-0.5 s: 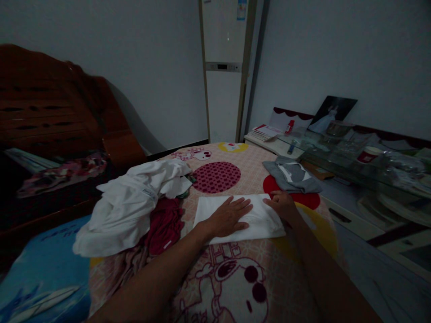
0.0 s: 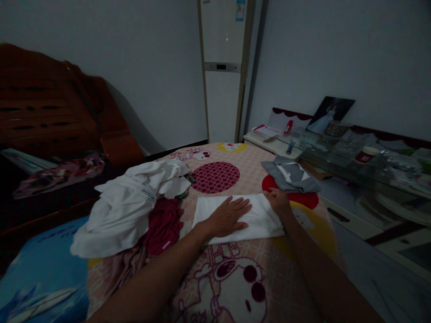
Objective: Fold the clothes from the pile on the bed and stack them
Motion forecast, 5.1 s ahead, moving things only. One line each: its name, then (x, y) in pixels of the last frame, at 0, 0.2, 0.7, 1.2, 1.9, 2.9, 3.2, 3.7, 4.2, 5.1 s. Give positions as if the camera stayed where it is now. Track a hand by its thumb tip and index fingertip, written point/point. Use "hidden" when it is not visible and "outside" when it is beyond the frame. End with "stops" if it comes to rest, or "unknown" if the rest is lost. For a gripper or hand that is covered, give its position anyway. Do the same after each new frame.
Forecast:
left hand: (247, 227)/(253, 207) (247, 227)/(252, 207) (247, 227)/(254, 209) (248, 228)/(254, 210) (218, 195)/(221, 191) (213, 200)/(207, 202) (212, 199)/(207, 201) (209, 202)/(208, 200) (209, 201)/(206, 204) (207, 205)/(204, 205)
right hand: (264, 191)/(269, 203) (262, 189)/(267, 199) (263, 192)/(267, 198) (247, 203)/(241, 193) (245, 206)/(242, 194) (245, 207)/(242, 194) (245, 206)/(242, 194) (242, 197)/(241, 196) (247, 200)/(257, 199) (231, 200)/(234, 202)

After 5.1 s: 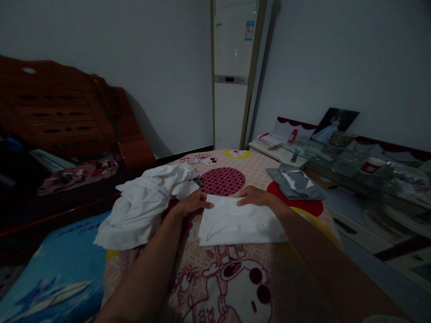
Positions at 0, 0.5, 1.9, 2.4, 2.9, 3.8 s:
folded white garment: (241, 221) (269, 191) (296, 182) stops
left hand: (215, 208)/(213, 208) (218, 198)/(214, 203) (218, 199)/(215, 202) (218, 199)/(216, 202) (218, 199)/(216, 203) (181, 184)/(185, 181)
right hand: (238, 204)/(241, 206) (267, 174)/(269, 175) (301, 172)/(305, 174) (283, 180)/(284, 173) (267, 182)/(265, 176) (246, 202)/(243, 197)

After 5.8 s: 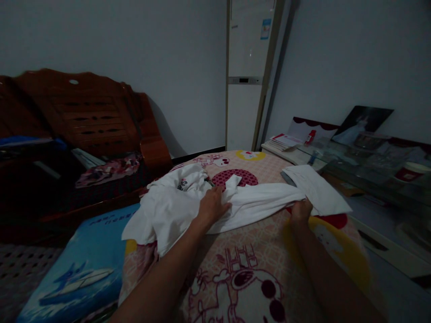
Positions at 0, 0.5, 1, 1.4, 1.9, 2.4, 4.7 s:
plain white T-shirt: (232, 205) (230, 203) (226, 204) (227, 204) (226, 205) (222, 201) (264, 210)
left hand: (229, 204)/(226, 191) (216, 186)/(217, 189) (216, 181)/(218, 183) (219, 199)/(221, 186) (219, 198)/(223, 183) (215, 191)/(216, 179) (261, 233)/(261, 237)
right hand: (297, 196)/(293, 189) (297, 195)/(294, 188) (267, 206)/(265, 188) (270, 206)/(265, 188) (237, 231)/(236, 207) (251, 206)/(241, 201) (287, 191)/(281, 193)

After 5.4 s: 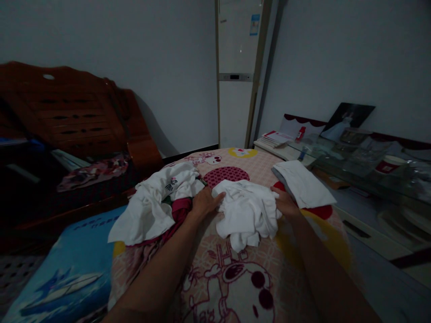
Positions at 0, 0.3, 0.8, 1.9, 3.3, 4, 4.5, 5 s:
plain white T-shirt: (247, 211) (246, 210) (241, 216) (231, 188) (246, 196) (243, 231) (245, 227) (249, 218)
left hand: (225, 194)/(214, 195) (219, 188)/(217, 190) (214, 203)/(214, 197) (213, 193)/(213, 191) unknown
right hand: (266, 198)/(265, 191) (269, 194)/(267, 190) (271, 196)/(271, 192) (241, 196)/(239, 199) (277, 188)/(277, 188) (285, 203)/(285, 208) (263, 170)/(262, 171) (265, 154)/(262, 144)

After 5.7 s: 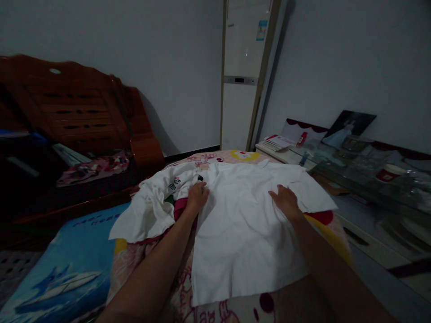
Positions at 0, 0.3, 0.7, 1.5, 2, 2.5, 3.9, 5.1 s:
plain white T-shirt: (247, 225) (249, 224) (245, 224) (245, 221) (245, 220) (253, 220) (259, 224) (259, 220)
left hand: (207, 189)/(207, 184) (205, 190)/(207, 185) (206, 189)/(207, 182) (203, 180)/(203, 171) (207, 186)/(209, 176) (211, 211)/(214, 199) (210, 225)/(211, 208) (211, 170)/(211, 171)
right hand: (271, 192)/(276, 189) (287, 188)/(282, 186) (263, 193)/(262, 189) (246, 209)/(244, 199) (246, 208)/(244, 199) (298, 216)/(296, 208) (225, 268)/(222, 269) (191, 289)/(199, 282)

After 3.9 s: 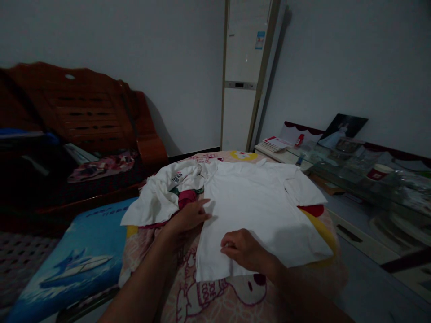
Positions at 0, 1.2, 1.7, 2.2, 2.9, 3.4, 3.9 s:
plain white T-shirt: (254, 214) (255, 212) (267, 211) stops
left hand: (210, 215)/(211, 201) (211, 167)/(212, 169) (233, 159)/(233, 156) (245, 161)/(244, 155) (221, 177)/(223, 174) (228, 175)/(230, 171) (230, 178)/(229, 172)
right hand: (223, 250)/(220, 251) (194, 267)/(200, 263) (257, 250)/(242, 236) (270, 247)/(258, 229) (258, 234)/(254, 224) (245, 233)/(238, 227) (240, 242)/(237, 236)

